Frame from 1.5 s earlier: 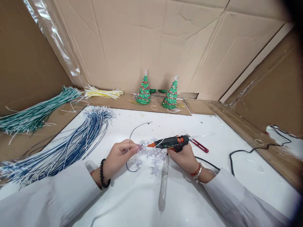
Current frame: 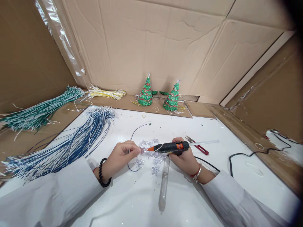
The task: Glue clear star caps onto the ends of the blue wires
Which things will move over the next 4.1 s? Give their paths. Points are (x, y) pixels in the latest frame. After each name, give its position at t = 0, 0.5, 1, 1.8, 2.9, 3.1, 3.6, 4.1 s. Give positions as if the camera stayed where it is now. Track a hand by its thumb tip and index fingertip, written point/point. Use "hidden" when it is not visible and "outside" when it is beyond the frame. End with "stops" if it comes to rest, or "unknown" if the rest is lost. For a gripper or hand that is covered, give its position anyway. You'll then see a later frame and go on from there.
black hot glue gun: (171, 148) (170, 151) (178, 130) stops
single blue wire: (132, 137) (132, 137) (132, 137) (129, 146) (150, 136) (149, 136) (148, 138) (148, 140)
clear star cap: (143, 150) (142, 149) (139, 146) (131, 137) (140, 151) (141, 153) (141, 155) (142, 156)
left hand: (141, 150)/(141, 156) (141, 149)/(140, 156) (138, 144)/(137, 152) (132, 138)/(132, 144) (139, 152)/(137, 163) (140, 153)/(140, 159) (141, 156)/(141, 162) (141, 157)/(142, 163)
right hand: (171, 153)/(171, 145) (171, 151)/(174, 149) (175, 136)/(179, 133) (139, 177)/(138, 176) (149, 147)/(151, 150) (148, 149)/(150, 151) (148, 150)/(149, 153) (148, 152)/(149, 155)

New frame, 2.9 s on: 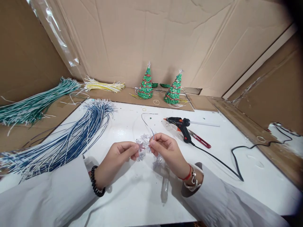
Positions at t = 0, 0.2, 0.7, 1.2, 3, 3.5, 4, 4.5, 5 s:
single blue wire: (151, 129) (150, 130) (149, 132) (148, 134) (233, 63) (236, 93) (239, 115) stops
clear star cap: (141, 146) (141, 147) (142, 149) (143, 151) (254, 91) (233, 110) (222, 120) stops
small bunch of blue wires: hidden hidden hidden hidden hidden hidden hidden (88, 115) (82, 109)
left hand: (140, 146)/(138, 157) (140, 147)/(141, 153) (142, 150)/(142, 156) (142, 151)/(143, 157) (132, 137)/(139, 144) (135, 137)/(137, 143) (94, 111)/(83, 119) (98, 118)/(92, 119) (84, 107)/(83, 109)
right hand: (151, 141)/(152, 144) (149, 143)/(151, 145) (149, 144)/(151, 147) (149, 146)/(150, 149) (261, 95)/(260, 99) (221, 111)/(219, 112) (201, 130)/(198, 128) (190, 130)/(191, 134) (192, 129)/(192, 133)

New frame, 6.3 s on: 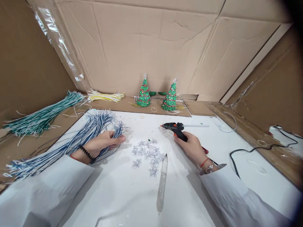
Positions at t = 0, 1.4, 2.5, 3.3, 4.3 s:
black hot glue gun: (175, 129) (175, 128) (176, 129) (167, 151) (168, 154)
small bunch of blue wires: hidden (107, 132) (123, 153) (116, 151) (117, 155)
right hand: (177, 137)/(180, 141) (177, 136)/(178, 139) (176, 137)/(180, 131) (160, 158)/(161, 157) (167, 162)/(167, 162)

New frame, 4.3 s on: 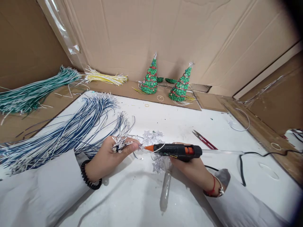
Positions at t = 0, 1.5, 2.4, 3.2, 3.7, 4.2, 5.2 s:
black hot glue gun: (177, 151) (196, 126) stops
small bunch of blue wires: (117, 146) (117, 147) (121, 143) (119, 147) (121, 152) (123, 156) (124, 158)
clear star cap: (140, 146) (141, 147) (150, 144) (147, 148) (145, 151) (145, 154) (146, 155)
left hand: (139, 145)/(139, 149) (138, 146)/(139, 150) (133, 146)/(138, 130) (133, 146)/(130, 152) (135, 148)/(128, 155) (135, 152)/(127, 162) (135, 152)/(128, 161)
right hand: (172, 158)/(173, 158) (173, 172)/(175, 157) (152, 148)/(149, 139) (147, 154)/(154, 148) (144, 161)/(153, 156) (145, 161)/(156, 163) (146, 160)/(159, 163)

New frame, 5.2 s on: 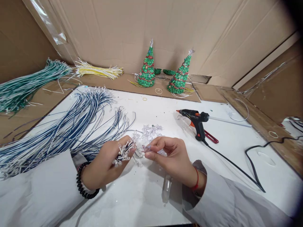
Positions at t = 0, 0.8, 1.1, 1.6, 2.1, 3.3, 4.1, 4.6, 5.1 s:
black hot glue gun: (196, 118) (196, 118) (196, 118) (196, 118) (196, 118) (196, 118) (196, 118) (194, 117) (185, 134)
small bunch of blue wires: (122, 154) (123, 158) (123, 159) (118, 140) (120, 140) (123, 140) (122, 140) (119, 139) (122, 143)
clear star cap: (145, 150) (146, 152) (146, 153) (147, 146) (145, 152) (139, 156) stops
clear star cap: hidden hidden hidden hidden hidden (149, 138) (138, 139) (135, 139) (137, 142)
left hand: (133, 148)/(127, 157) (134, 151)/(129, 160) (133, 152)/(130, 160) (131, 139)/(128, 143) (131, 141)/(130, 144) (135, 143)/(135, 146) (137, 144)/(133, 149) (134, 142)/(131, 147) (136, 144)/(133, 151)
right hand: (146, 155)/(159, 158) (145, 157)/(161, 163) (145, 157)/(160, 162) (148, 152)/(155, 154) (147, 159)/(155, 162) (153, 129)/(150, 137) (147, 143)/(145, 137) (191, 124)/(201, 126) (178, 143)/(178, 145)

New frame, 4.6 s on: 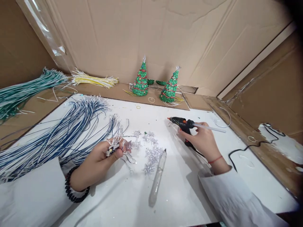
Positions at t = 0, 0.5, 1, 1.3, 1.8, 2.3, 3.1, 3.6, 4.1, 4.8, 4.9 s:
black hot glue gun: (183, 125) (172, 141) (167, 147) (166, 148) (166, 150) (168, 150) (183, 129) stops
small bunch of blue wires: (113, 147) (115, 150) (117, 153) (117, 154) (116, 152) (116, 151) (116, 152) (114, 154) (114, 153) (116, 152) (116, 153)
clear star cap: (127, 146) (129, 149) (132, 151) (132, 152) (132, 150) (132, 148) (132, 149) (132, 149) (130, 153) (141, 154) (140, 155)
left hand: (126, 149)/(123, 154) (128, 151)/(126, 158) (128, 154)/(128, 160) (127, 155)/(127, 160) (127, 152)/(126, 159) (127, 151)/(126, 157) (127, 151)/(126, 158) (127, 151)/(127, 158) (130, 154)/(125, 161) stops
right hand: (181, 131)/(189, 133) (167, 149)/(168, 151) (160, 156)/(159, 152) (159, 157)/(157, 151) (159, 157)/(161, 156) (160, 157)/(163, 156) (177, 133)/(180, 136) (172, 170)/(178, 169) (133, 156)/(130, 150) (141, 159)/(137, 154) (140, 160)/(136, 154)

